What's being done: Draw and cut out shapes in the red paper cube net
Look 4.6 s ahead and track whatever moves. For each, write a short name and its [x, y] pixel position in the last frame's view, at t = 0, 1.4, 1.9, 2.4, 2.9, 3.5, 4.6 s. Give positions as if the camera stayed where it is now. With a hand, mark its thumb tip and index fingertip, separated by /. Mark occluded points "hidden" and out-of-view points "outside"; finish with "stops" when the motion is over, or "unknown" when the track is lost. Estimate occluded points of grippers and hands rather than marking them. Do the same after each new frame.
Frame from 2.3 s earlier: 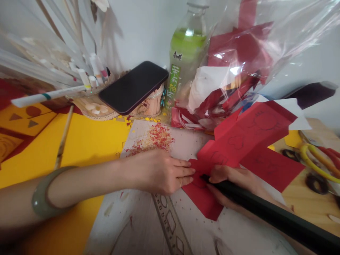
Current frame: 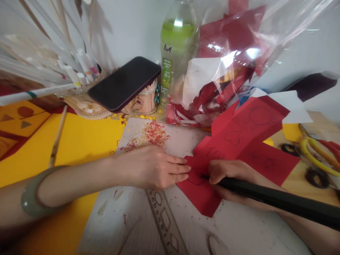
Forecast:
red paper cube net: [236, 147] hidden [238, 159] [243, 166] [241, 158] [193, 138] [193, 139]
black pen-style craft knife: [271, 198] [323, 220] outside outside outside [315, 232] [307, 231]
right hand: [214, 183]/[215, 189] [223, 194]/[225, 193] [226, 199]/[226, 200] [228, 206]/[227, 206] [222, 202]/[221, 204] [216, 187]/[215, 186] [217, 187]/[221, 189]

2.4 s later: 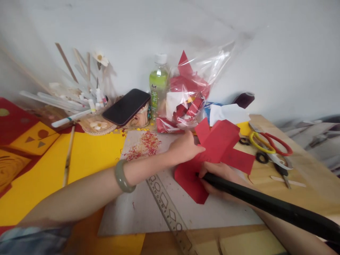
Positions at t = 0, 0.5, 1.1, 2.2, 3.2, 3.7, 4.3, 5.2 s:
red paper cube net: [212, 154] [205, 145] [177, 139] [178, 141] [172, 143] [172, 143] [171, 144] [144, 159]
black pen-style craft knife: [266, 203] [261, 211] [244, 178] [241, 179] [235, 168] [236, 173] [241, 165] [233, 154]
left hand: [204, 147]/[199, 141] [184, 155]/[183, 157] [181, 182]/[186, 175] [177, 176]/[183, 172] [180, 180]/[187, 171] [180, 180]/[186, 172] [180, 181]/[187, 171] [182, 185]/[178, 169]
right hand: [207, 183]/[205, 181] [202, 180]/[201, 181] [197, 170]/[195, 169] [197, 170]/[199, 170] [197, 166]/[196, 165] [197, 169]/[197, 167] [199, 161]/[201, 161] [190, 152]/[191, 152]

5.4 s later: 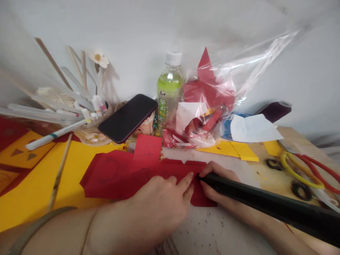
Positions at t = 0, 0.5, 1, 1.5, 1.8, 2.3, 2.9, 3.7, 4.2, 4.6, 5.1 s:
black pen-style craft knife: [268, 205] [253, 206] [247, 205] [246, 209] [247, 213] [247, 214] [249, 212] [247, 209] [250, 214] [249, 214] [247, 217]
left hand: [179, 205]/[193, 188] [180, 196]/[192, 187] [180, 199]/[190, 188] [179, 198]/[190, 187] [176, 199]/[189, 189] [177, 198]/[189, 189] [177, 199]/[189, 188] [176, 194]/[190, 185] [177, 191]/[192, 179] [176, 189]/[193, 178] [175, 191]/[191, 181]
right hand: [202, 181]/[204, 181] [203, 182]/[203, 184] [203, 180]/[203, 183] [202, 183]/[202, 185] [201, 186]/[202, 186] [202, 188]/[204, 187] [202, 185]/[203, 185] [203, 184]/[202, 185] [203, 186]/[203, 187] [202, 185]/[202, 186] [203, 189]/[205, 191]

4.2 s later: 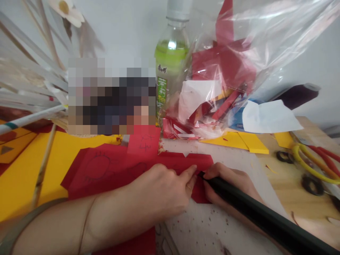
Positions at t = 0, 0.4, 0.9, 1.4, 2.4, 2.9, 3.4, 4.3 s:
red paper cube net: [134, 169] [133, 168] [133, 170] [132, 169] [145, 226] [143, 222] [148, 217] [146, 221]
black pen-style craft knife: [266, 219] [264, 218] [260, 220] [256, 219] [303, 189] [305, 181] [309, 184] [277, 205]
left hand: [178, 186]/[195, 173] [177, 185]/[196, 172] [176, 186]/[193, 175] [176, 186]/[193, 175] [172, 177]/[181, 172] [201, 167]/[198, 169] [183, 154]/[195, 156] [190, 178]/[199, 174]
right hand: [208, 182]/[209, 184] [207, 181]/[208, 182] [207, 184]/[210, 188] [209, 188]/[213, 191] [218, 168]/[220, 169] [220, 165]/[224, 166] [216, 167]/[220, 168] [212, 176]/[211, 176]

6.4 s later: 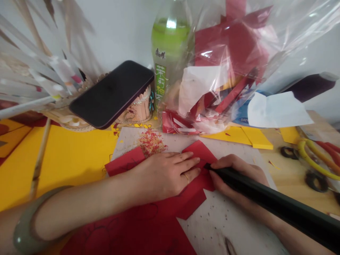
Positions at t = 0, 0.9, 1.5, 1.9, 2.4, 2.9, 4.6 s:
red paper cube net: [146, 215] [146, 214] [146, 214] [146, 215] [179, 236] [200, 249] hidden
black pen-style craft knife: [271, 202] [267, 201] [265, 204] [266, 205] [290, 201] [308, 233] [306, 174]
left hand: [189, 175]/[199, 168] [189, 174]/[199, 168] [190, 174]/[199, 168] [190, 173]/[199, 168] [181, 184]/[199, 183] [184, 188]/[201, 183] unknown

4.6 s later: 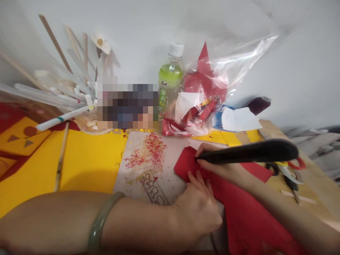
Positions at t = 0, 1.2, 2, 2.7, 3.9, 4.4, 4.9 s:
red paper cube net: hidden [235, 198] [235, 201] [235, 200] [235, 199] [248, 206] [252, 67]
black pen-style craft knife: [250, 153] [251, 168] [252, 171] [249, 170] [255, 163] [305, 182] outside
right hand: [199, 160]/[199, 160] [203, 162]/[204, 162] [201, 162]/[203, 162] [202, 161]/[203, 161] [207, 156]/[211, 157] [232, 148]/[237, 149] [274, 159]/[288, 170]

